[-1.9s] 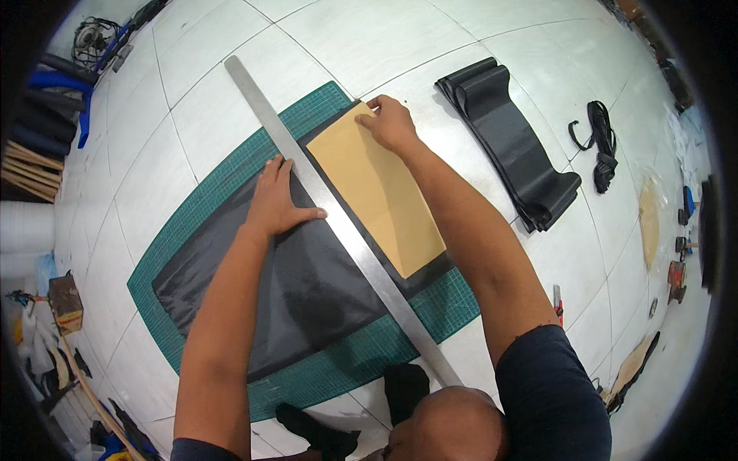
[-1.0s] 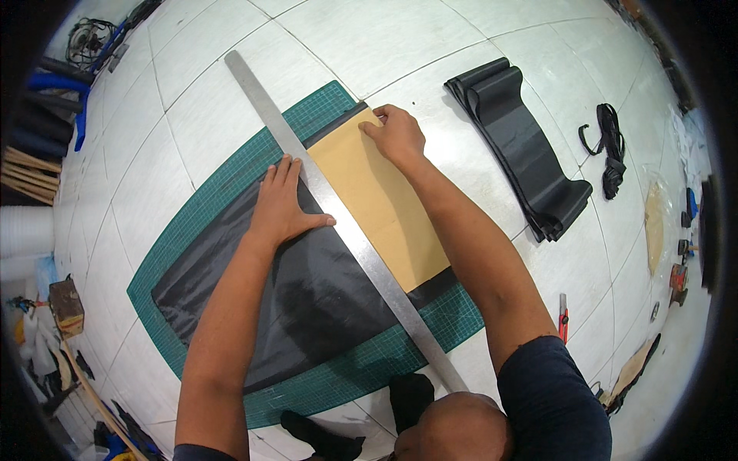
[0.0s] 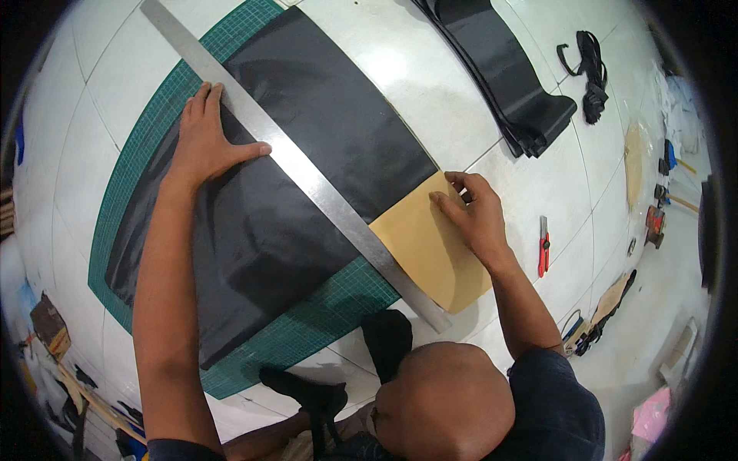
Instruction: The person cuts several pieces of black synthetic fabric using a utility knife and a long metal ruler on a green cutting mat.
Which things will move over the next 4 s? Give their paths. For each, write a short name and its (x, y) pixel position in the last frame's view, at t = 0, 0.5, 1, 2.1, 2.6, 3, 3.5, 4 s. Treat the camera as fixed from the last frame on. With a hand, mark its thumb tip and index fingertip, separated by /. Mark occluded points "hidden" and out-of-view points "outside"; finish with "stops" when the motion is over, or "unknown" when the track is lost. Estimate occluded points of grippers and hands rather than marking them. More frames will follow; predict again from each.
long metal ruler: (295, 165) hidden hidden (291, 150) (286, 146) (286, 148) (292, 151) (295, 158)
tan cardboard template: (436, 242) (465, 236) (468, 234) (314, 104) (316, 103) (316, 104) (367, 149) (463, 281)
right hand: (439, 197)/(449, 178) (437, 196)/(447, 173) (433, 197)/(442, 174) (303, 25)/(313, 14) (301, 31)/(313, 18) (301, 34)/(310, 21) (368, 80)/(376, 63) (440, 195)/(449, 170)

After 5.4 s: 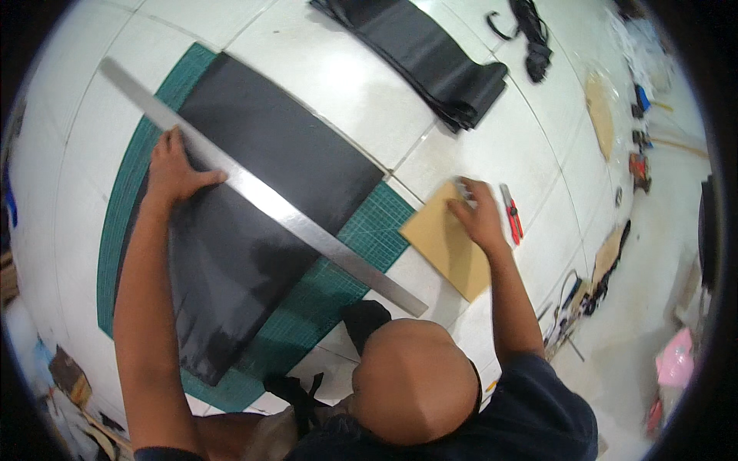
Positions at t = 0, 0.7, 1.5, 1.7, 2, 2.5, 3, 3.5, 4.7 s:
long metal ruler: (255, 191) (264, 186) (240, 163) (245, 169) (246, 171) (251, 174) (253, 176) (262, 183) (254, 173)
tan cardboard template: (452, 240) (486, 247) stops
red utility knife: (512, 216) (516, 176) (190, 122) (188, 123) (186, 121) (321, 221) (367, 254) (182, 127) (376, 263)
left hand: (220, 177)/(174, 125) (248, 190)/(189, 137) (256, 191)/(198, 135) (256, 190)/(197, 135) (256, 190)/(196, 134) (253, 193)/(192, 137) (256, 193)/(196, 139) (244, 185)/(200, 133) (254, 190)/(194, 132)
right hand: (458, 201)/(467, 179) (513, 183)/(517, 177) (213, 137)/(222, 125) (213, 138)/(222, 124) (213, 138)/(225, 123) (348, 245)/(354, 230) (387, 267)/(393, 254) (202, 142)/(217, 129) (398, 282)/(405, 272)

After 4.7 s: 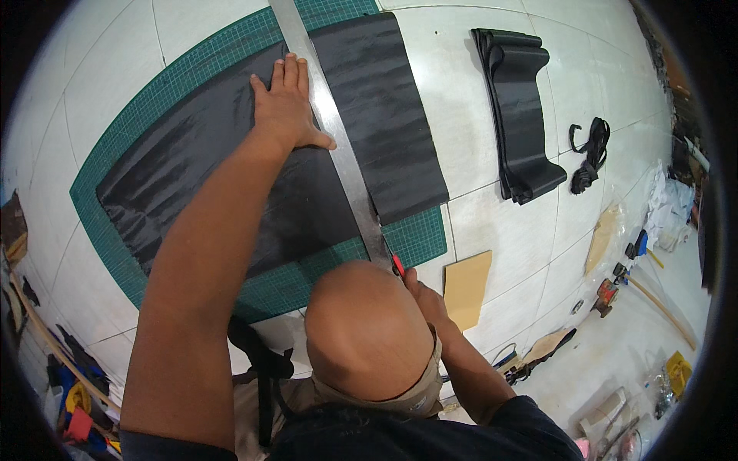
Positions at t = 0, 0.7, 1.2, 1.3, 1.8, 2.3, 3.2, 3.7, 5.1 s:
long metal ruler: (334, 134) (342, 146) (352, 175) (350, 176) (269, 168) (253, 175) (259, 166) (268, 159) (254, 144)
tan cardboard template: (467, 289) (467, 289) (467, 289) (467, 289) (467, 289) (467, 289) (454, 289) (463, 298) (294, 142)
red utility knife: (397, 264) (383, 290) (410, 331) (411, 334) (300, 328) (287, 324) (373, 313) stops
left hand: (324, 148)/(299, 62) (249, 146)/(242, 82) (233, 147)/(218, 95) (238, 136)/(224, 89) (219, 116)/(213, 91) (223, 113)/(216, 87) (238, 151)/(218, 81) (247, 145)/(225, 76) (242, 153)/(224, 83)
right hand: (401, 287)/(409, 281) (378, 282)/(394, 271) (411, 303)/(429, 284) (413, 307)/(432, 287) (316, 296)/(328, 278) (307, 292)/(318, 281) (459, 265)/(492, 258) (491, 278)/(499, 278) (307, 65)/(328, 53)

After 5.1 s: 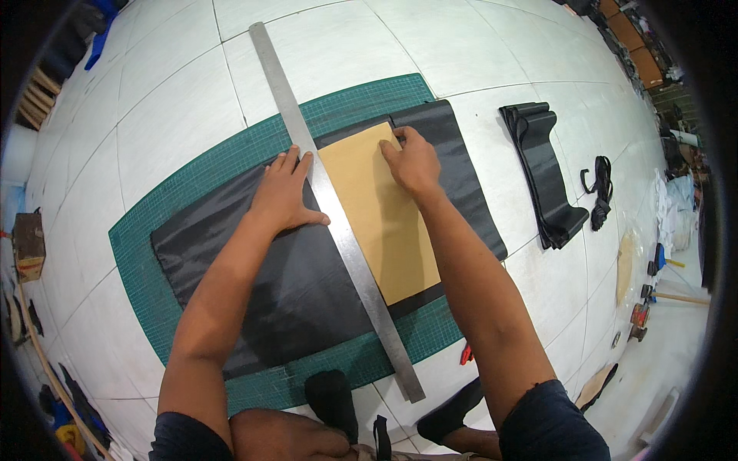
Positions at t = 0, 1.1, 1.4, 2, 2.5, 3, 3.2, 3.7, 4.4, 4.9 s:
long metal ruler: (334, 216) (334, 214) (333, 217) (345, 241) (342, 243) (335, 240) stops
tan cardboard template: (378, 213) (380, 214) (382, 213) (461, 340) (446, 352) (448, 350) (451, 349) (454, 350) (458, 351) (464, 352)
right hand: (385, 144)/(398, 135) (384, 145)/(399, 137) (384, 146)/(397, 138) (477, 299)/(478, 286) (450, 302)/(457, 285) (443, 298)/(452, 283) (443, 299)/(452, 284) (443, 299)/(451, 284) (442, 298)/(450, 282) (449, 299)/(458, 282)

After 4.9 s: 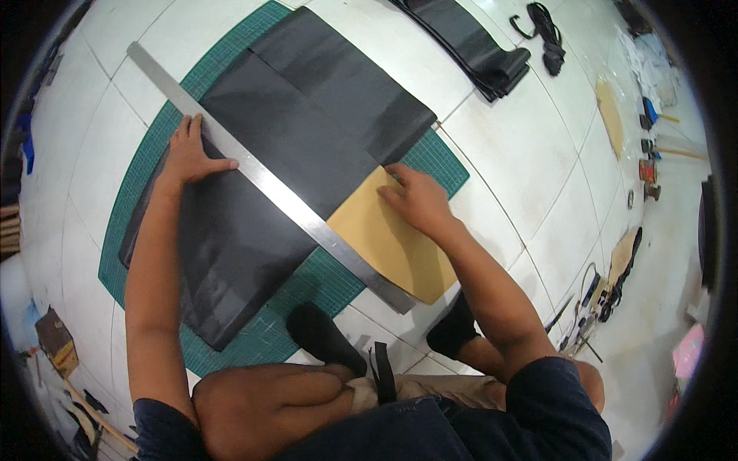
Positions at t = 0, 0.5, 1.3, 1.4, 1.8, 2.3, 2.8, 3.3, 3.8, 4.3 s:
long metal ruler: (262, 179) (274, 168) (279, 170) (277, 171) (280, 169) (278, 169) (277, 171) (284, 177) (268, 166) (272, 173)
tan cardboard template: (392, 235) (519, 209) (520, 200) stops
red utility knife: (410, 238) (410, 238) (393, 122) (319, 116) (209, 111) (203, 116) (248, 144) (379, 255) (395, 241) (398, 249)
left hand: (232, 165)/(195, 115) (241, 162)/(204, 110) (250, 175)/(204, 121) (252, 176)/(206, 121) (252, 176)/(207, 121) (252, 177)/(208, 121) (250, 174)/(205, 117) (248, 175)/(203, 117) (225, 107)/(201, 100) (222, 82)/(214, 77)
right hand: (388, 188)/(395, 168) (531, 161)/(546, 149) (403, 135)/(408, 133) (342, 116)/(344, 118) (231, 126)/(242, 113) (220, 127)/(230, 117) (267, 163)/(274, 148) (390, 274)/(395, 263) (397, 264)/(408, 257) (392, 268)/(401, 260)

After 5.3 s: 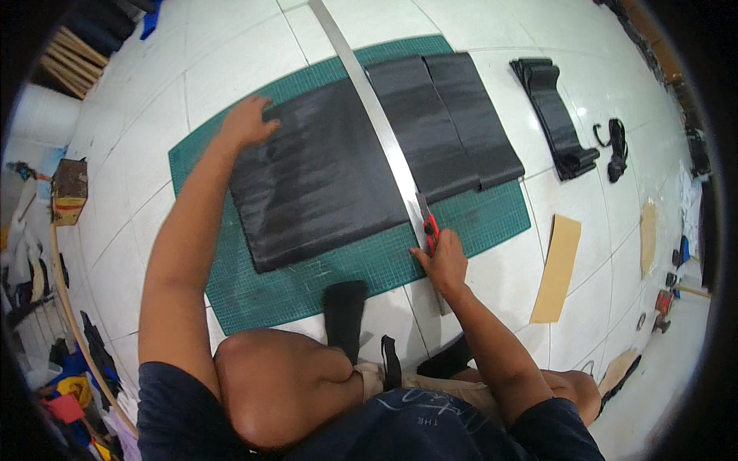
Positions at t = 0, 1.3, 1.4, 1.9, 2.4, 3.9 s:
long metal ruler: (394, 156) (334, 182) (333, 183) (313, 184) (314, 190) (340, 175)
tan cardboard template: (557, 270) (557, 270) (557, 270) (553, 272) (545, 277) (362, 145)
red utility knife: (429, 226) (430, 246) (457, 251) (460, 263) stops
left hand: (278, 124)/(270, 100) (312, 136)/(300, 107) (317, 146)/(302, 107) (308, 154)/(295, 105) (308, 161)/(294, 107) (315, 159)/(300, 106)
right hand: (417, 250)/(437, 241) (414, 265)/(430, 265) (447, 265)/(460, 262) (564, 236)/(585, 247) (567, 244)/(573, 251) (364, 99)/(379, 87)

